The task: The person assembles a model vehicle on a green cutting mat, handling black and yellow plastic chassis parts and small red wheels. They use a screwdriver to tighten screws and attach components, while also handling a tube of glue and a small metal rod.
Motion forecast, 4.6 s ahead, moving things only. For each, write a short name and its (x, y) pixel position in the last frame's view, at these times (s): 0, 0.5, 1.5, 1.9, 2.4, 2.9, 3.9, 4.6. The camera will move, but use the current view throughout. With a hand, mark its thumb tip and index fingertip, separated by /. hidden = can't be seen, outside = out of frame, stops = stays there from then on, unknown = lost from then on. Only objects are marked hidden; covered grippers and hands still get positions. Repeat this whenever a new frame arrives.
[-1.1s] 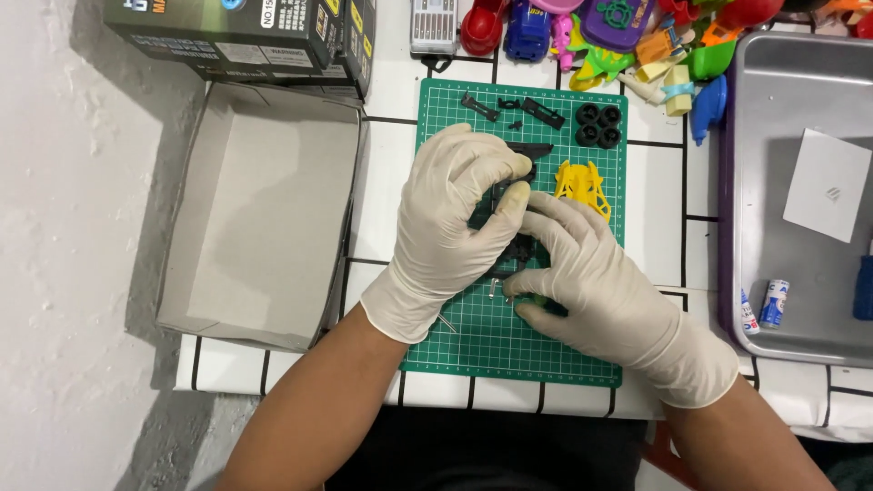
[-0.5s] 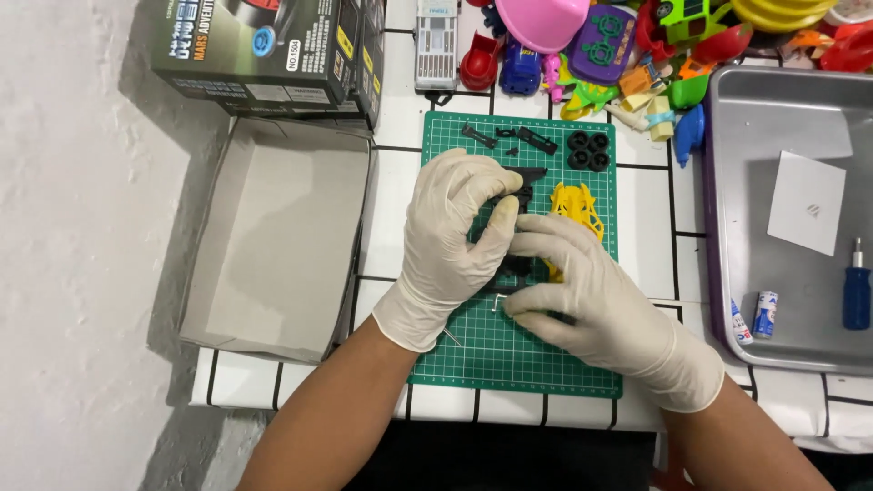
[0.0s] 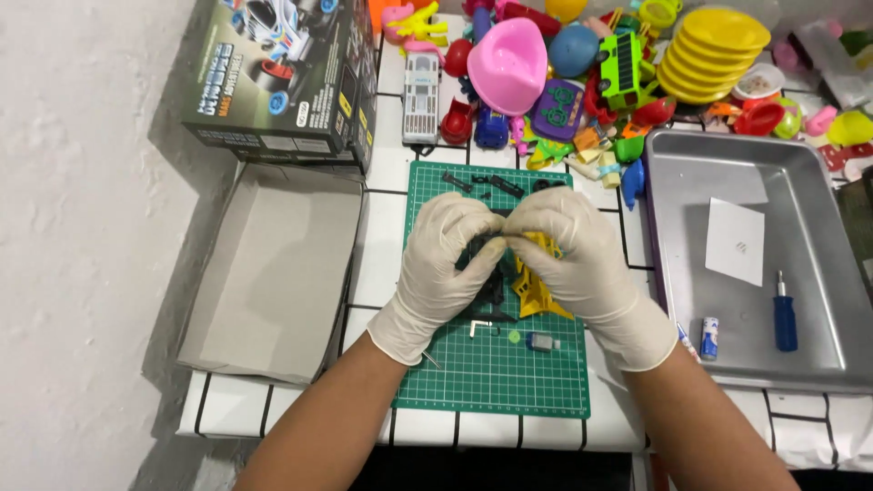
left hand: (506, 236)/(506, 227) (506, 230)/(504, 229) (497, 228)/(499, 226) (479, 216)/(485, 209) (467, 235)/(471, 218) (468, 239)/(471, 229) (468, 234)/(474, 232) (471, 238)/(480, 230)

